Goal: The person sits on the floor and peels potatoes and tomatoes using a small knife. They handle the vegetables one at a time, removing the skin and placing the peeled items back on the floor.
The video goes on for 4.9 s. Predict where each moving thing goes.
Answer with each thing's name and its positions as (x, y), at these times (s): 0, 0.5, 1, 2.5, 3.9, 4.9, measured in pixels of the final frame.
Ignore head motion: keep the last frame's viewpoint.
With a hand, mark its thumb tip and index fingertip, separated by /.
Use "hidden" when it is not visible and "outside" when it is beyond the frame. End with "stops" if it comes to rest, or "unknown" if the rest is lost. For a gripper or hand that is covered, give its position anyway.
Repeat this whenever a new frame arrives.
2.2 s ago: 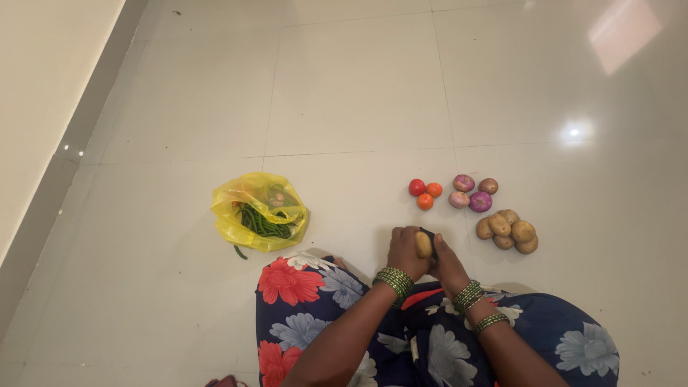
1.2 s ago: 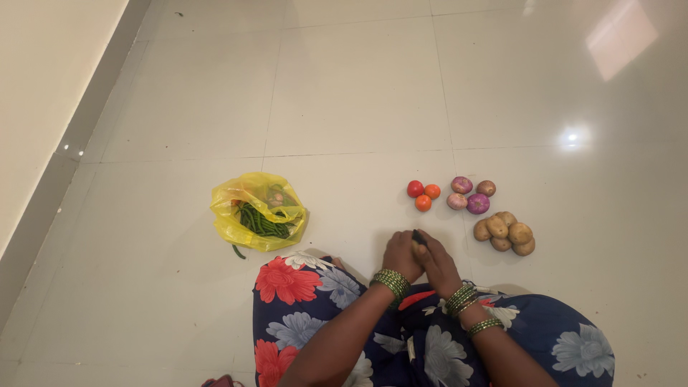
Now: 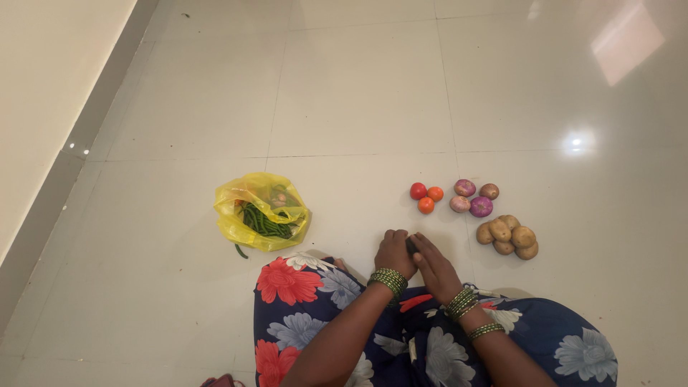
brown potato: (417, 251) (417, 247) (420, 255) (415, 245) (429, 262) (433, 256)
dark green scrub pad: (411, 246) (423, 237) (419, 241) (427, 236) (432, 236) (437, 236)
left hand: (417, 252)/(407, 235) (428, 259)/(414, 232) (434, 269)/(420, 244) (427, 258)/(413, 233) (433, 284)/(422, 238) (439, 271)/(432, 240)
right hand: (418, 255)/(415, 236) (429, 242)/(423, 231) (426, 245)/(421, 241) (426, 242)/(416, 251) (429, 245)/(421, 247) (444, 236)/(427, 246)

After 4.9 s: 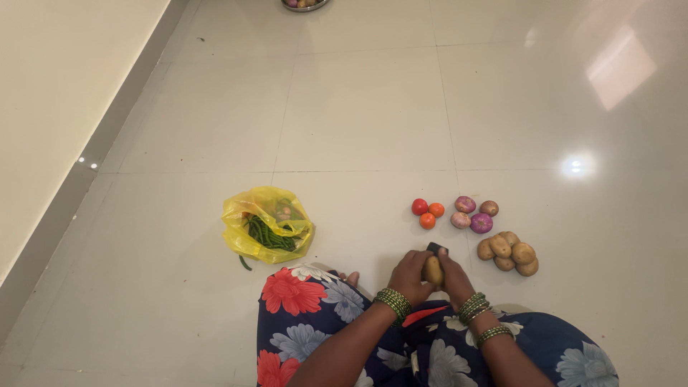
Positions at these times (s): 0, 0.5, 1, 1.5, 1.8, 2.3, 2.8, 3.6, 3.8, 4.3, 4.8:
brown potato: (432, 270) (422, 276) (420, 274) (419, 272) (421, 269) (420, 267) (423, 268) (419, 270) (426, 267) (421, 262) (417, 258)
dark green scrub pad: (436, 250) (422, 257) (423, 260) (423, 260) (429, 256) (429, 256) (434, 257) (427, 256) (436, 253) (425, 258) (430, 251)
left hand: (438, 285)/(431, 254) (426, 280)/(419, 256) (424, 275)/(419, 254) (421, 281)/(417, 258) (432, 284)/(420, 260) (432, 282)/(420, 257) (434, 283)/(424, 257) (428, 283)/(418, 257) (434, 276)/(424, 250) (425, 284)/(417, 264) (424, 266)/(415, 245)
right hand: (443, 250)/(426, 261) (425, 263)/(425, 255) (425, 267)/(427, 253) (420, 267)/(422, 258) (427, 254)/(419, 263) (426, 258)/(419, 263) (429, 257)/(420, 260) (427, 258)/(418, 261) (434, 254)/(419, 263) (422, 262)/(422, 257) (427, 255)/(418, 256)

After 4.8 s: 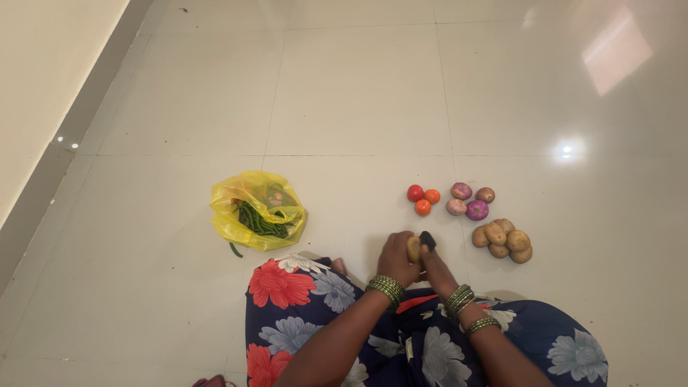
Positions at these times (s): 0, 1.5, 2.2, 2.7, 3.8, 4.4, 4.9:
brown potato: (414, 248) (428, 263) (423, 261) (415, 249) (417, 237) (430, 242) (556, 224)
dark green scrub pad: (427, 241) (431, 245) (423, 243) (421, 245) (428, 244) (439, 243) (571, 225)
left hand: (421, 257)/(413, 235) (434, 281)/(429, 250) (428, 274)/(423, 246) (421, 263)/(414, 237) (420, 251)/(415, 224) (434, 266)/(426, 231) (414, 315)/(406, 306)
right hand: (424, 246)/(414, 246) (440, 240)/(421, 252) (434, 240)/(418, 243) (423, 251)/(423, 235) (417, 249)/(427, 226) (423, 248)/(425, 234) (543, 219)/(562, 220)

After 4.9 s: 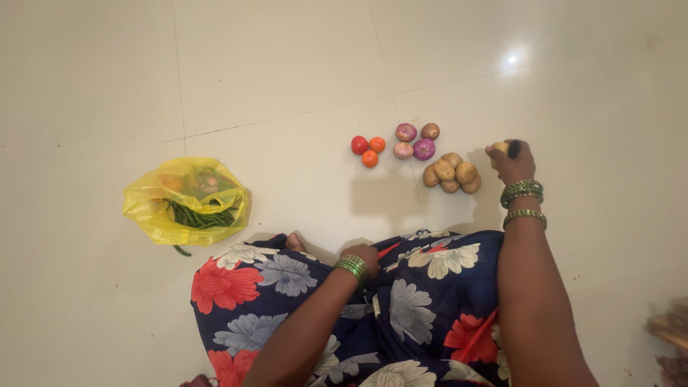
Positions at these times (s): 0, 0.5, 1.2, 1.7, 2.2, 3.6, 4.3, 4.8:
brown potato: (500, 151) (480, 153) (472, 157) (470, 158) (464, 168) stops
dark green scrub pad: (514, 148) (488, 151) (484, 152) (480, 152) (534, 138) (369, 258) (363, 252) (363, 246)
yellow plastic bag of vegetables: (187, 201) (187, 201) (187, 201) (187, 201) (187, 201) (187, 201) (170, 208) (172, 205)
left hand: (380, 269)/(372, 262) (383, 268)/(369, 246) (383, 269)/(369, 247) (385, 268)/(369, 248) (368, 272)/(346, 265) (362, 256)/(358, 251) (201, 254)/(199, 245) (193, 166)/(201, 168)
right hand: (487, 148)/(505, 144) (468, 158)/(487, 151) (471, 153)/(476, 148) (470, 155)/(471, 147) (525, 130)/(526, 126) (369, 262)/(361, 258) (368, 253)/(358, 246) (371, 245)/(357, 238)

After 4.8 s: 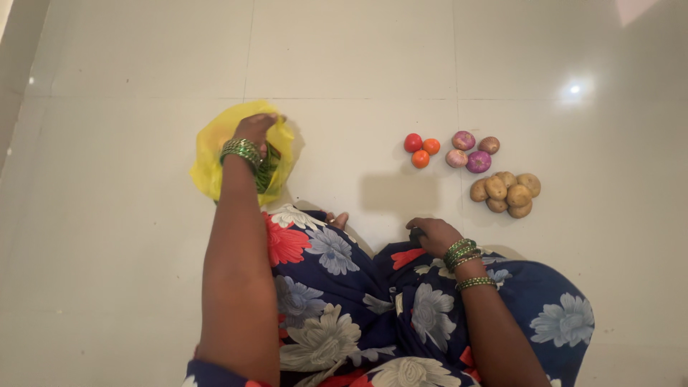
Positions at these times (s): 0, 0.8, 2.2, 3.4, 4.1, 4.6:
dark green scrub pad: (416, 235) (416, 238) (414, 243) (416, 232) (443, 195) (437, 194)
orange-red tomato: hidden hidden hidden (273, 149) (425, 197) (422, 186)
left hand: (272, 120)/(276, 125) (257, 129)/(251, 132) (237, 149)/(225, 148) (286, 156)/(275, 140) (428, 208)/(427, 183) (426, 198)/(421, 175)
right hand: (424, 236)/(411, 226) (419, 241)/(411, 234) (417, 246)/(410, 237) (420, 234)/(415, 221) (446, 189)/(437, 180) (436, 195)/(434, 178)

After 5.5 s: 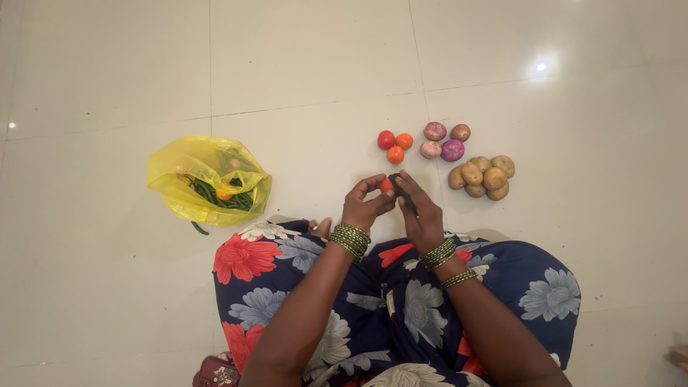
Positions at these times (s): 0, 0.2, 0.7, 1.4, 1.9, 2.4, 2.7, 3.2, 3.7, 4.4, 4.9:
dark green scrub pad: (398, 185) (403, 190) (407, 195) (403, 188) (404, 189) (397, 194) (395, 194) (395, 194) (394, 191) (390, 196) (402, 197)
orange-red tomato: (388, 186) (388, 187) (391, 189) (389, 191) (390, 191) (388, 198) (395, 209) (381, 190) (389, 200) (378, 191) (392, 202)
left hand: (390, 192)/(385, 178) (392, 197)/(385, 179) (392, 195)/(384, 177) (395, 198)/(389, 179) (393, 192)/(386, 184) (393, 198)/(389, 190) (403, 214)/(396, 201) (388, 192)/(381, 183) (396, 203)/(392, 195) (384, 192)/(379, 186) (400, 203)/(389, 194)
right hand: (402, 199)/(399, 177) (403, 197)/(401, 177) (411, 189)/(402, 176) (402, 195)/(399, 178) (402, 193)/(399, 178) (397, 198)/(393, 182) (400, 192)/(390, 187) (393, 202)/(395, 179) (399, 197)/(392, 186) (389, 204)/(389, 180) (408, 192)/(393, 190)

